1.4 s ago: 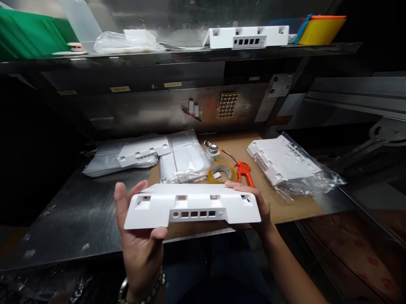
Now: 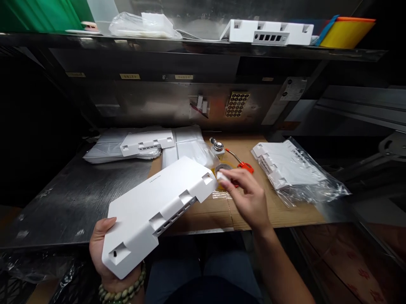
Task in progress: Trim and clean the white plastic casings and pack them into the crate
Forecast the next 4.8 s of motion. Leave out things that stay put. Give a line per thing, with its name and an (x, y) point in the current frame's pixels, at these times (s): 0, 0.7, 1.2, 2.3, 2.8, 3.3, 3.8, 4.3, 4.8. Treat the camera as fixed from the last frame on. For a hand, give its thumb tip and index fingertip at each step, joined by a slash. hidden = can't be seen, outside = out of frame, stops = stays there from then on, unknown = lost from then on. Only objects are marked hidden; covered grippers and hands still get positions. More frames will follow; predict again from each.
white plastic casing: (157, 211) (159, 213) (170, 203) (172, 211) (177, 207) (193, 201) (199, 206) (176, 196) (175, 193)
small white wiping pad: (221, 176) (209, 184) (205, 200) (231, 182) (237, 176) (234, 180) (250, 189) (166, 231) (155, 244)
left hand: (109, 217)/(122, 186) (116, 219)/(114, 194) (127, 203)/(139, 183) (76, 225)/(133, 182) (159, 223)/(162, 214) (169, 221)/(174, 211) (154, 191)/(179, 183) (163, 190)/(168, 172) (162, 198)/(168, 175)
right hand: (225, 179)/(221, 169) (212, 190)/(209, 186) (208, 204)/(206, 199) (231, 182)/(224, 180) (240, 177)/(236, 176) (234, 181)/(233, 181) (252, 190)/(248, 185) (169, 240)/(162, 231) (166, 246)/(154, 245)

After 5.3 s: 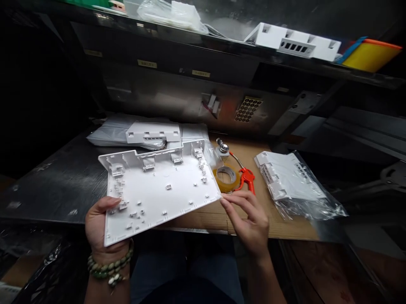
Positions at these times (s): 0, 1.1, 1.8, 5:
white plastic casing: (160, 193) (172, 221) (180, 232) hidden
small white wiping pad: (221, 197) (231, 173) (164, 185) (226, 180)
orange air blow gun: (247, 177) (247, 177) (247, 177) (187, 302)
left hand: (120, 194)/(124, 168) (129, 228)/(144, 197) (176, 233)/(178, 189) unknown
right hand: (228, 200)/(225, 196) (235, 175)/(232, 171) (176, 192)/(167, 186) outside/(191, 303)

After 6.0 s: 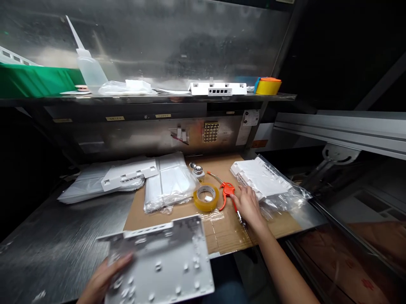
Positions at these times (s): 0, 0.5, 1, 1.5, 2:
white plastic casing: (159, 262) (228, 216) (238, 209) (222, 211) (215, 206)
left hand: (135, 252)/(133, 247) (187, 198)/(182, 196) (174, 186)/(171, 183) (174, 187)/(172, 185) (181, 188)/(179, 186)
right hand: (228, 191)/(232, 187) (260, 212)/(247, 212) (269, 210)/(258, 208) (243, 214)/(237, 209) (232, 217)/(229, 216)

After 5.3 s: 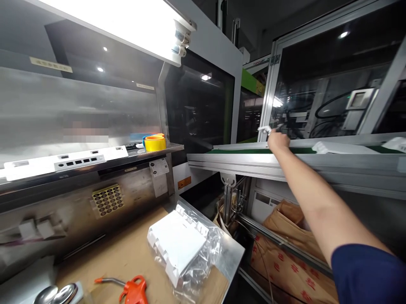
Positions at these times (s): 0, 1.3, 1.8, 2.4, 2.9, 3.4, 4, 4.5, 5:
right hand: (265, 133)/(269, 132) outside outside outside outside outside outside outside outside

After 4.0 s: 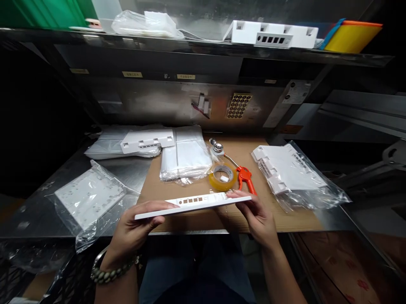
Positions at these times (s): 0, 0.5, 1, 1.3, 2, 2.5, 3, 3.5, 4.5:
white plastic casing: (192, 205) (176, 204) (139, 196) (170, 171) (175, 177) (177, 185) (180, 184) (184, 192) (191, 176)
small white wiping pad: (225, 178) (226, 168) (228, 159) (218, 146) (196, 157) (202, 165) (189, 184) (244, 159) (237, 184)
left hand: (165, 213)/(171, 209) (145, 210)/(149, 204) (115, 207)/(110, 200) (164, 189)/(163, 177) (172, 196)/(174, 186) (174, 202)/(181, 192) (176, 203)/(184, 192) (170, 214)/(178, 207) (158, 178)/(173, 171)
right hand: (238, 204)/(234, 194) (234, 181)/(228, 177) (226, 160)/(226, 160) (221, 145)/(218, 144) (202, 158)/(198, 156) (204, 168)/(200, 168) (193, 188)/(187, 188) (248, 155)/(240, 157) (238, 183)/(240, 176)

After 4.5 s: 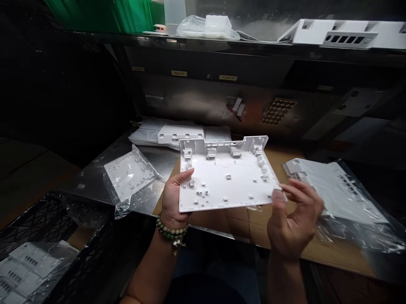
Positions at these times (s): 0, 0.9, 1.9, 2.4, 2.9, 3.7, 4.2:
white plastic casing: (225, 176) (210, 179) (184, 184) (186, 198) (203, 204) (216, 203) (195, 202)
small white wiping pad: (277, 194) (198, 223) (247, 199) (269, 167) (264, 164) (227, 170) (251, 186)
left hand: (195, 170)/(206, 167) (200, 175)/(182, 153) (154, 187)/(158, 171) (158, 195)/(156, 176) (177, 200)/(171, 175) (216, 199)/(204, 172) (167, 201)/(161, 177)
right hand: (280, 193)/(282, 186) (206, 221)/(201, 220) (251, 201)/(246, 197) (277, 172)/(272, 166) (267, 167)/(265, 165) (235, 177)/(231, 169) (261, 184)/(261, 181)

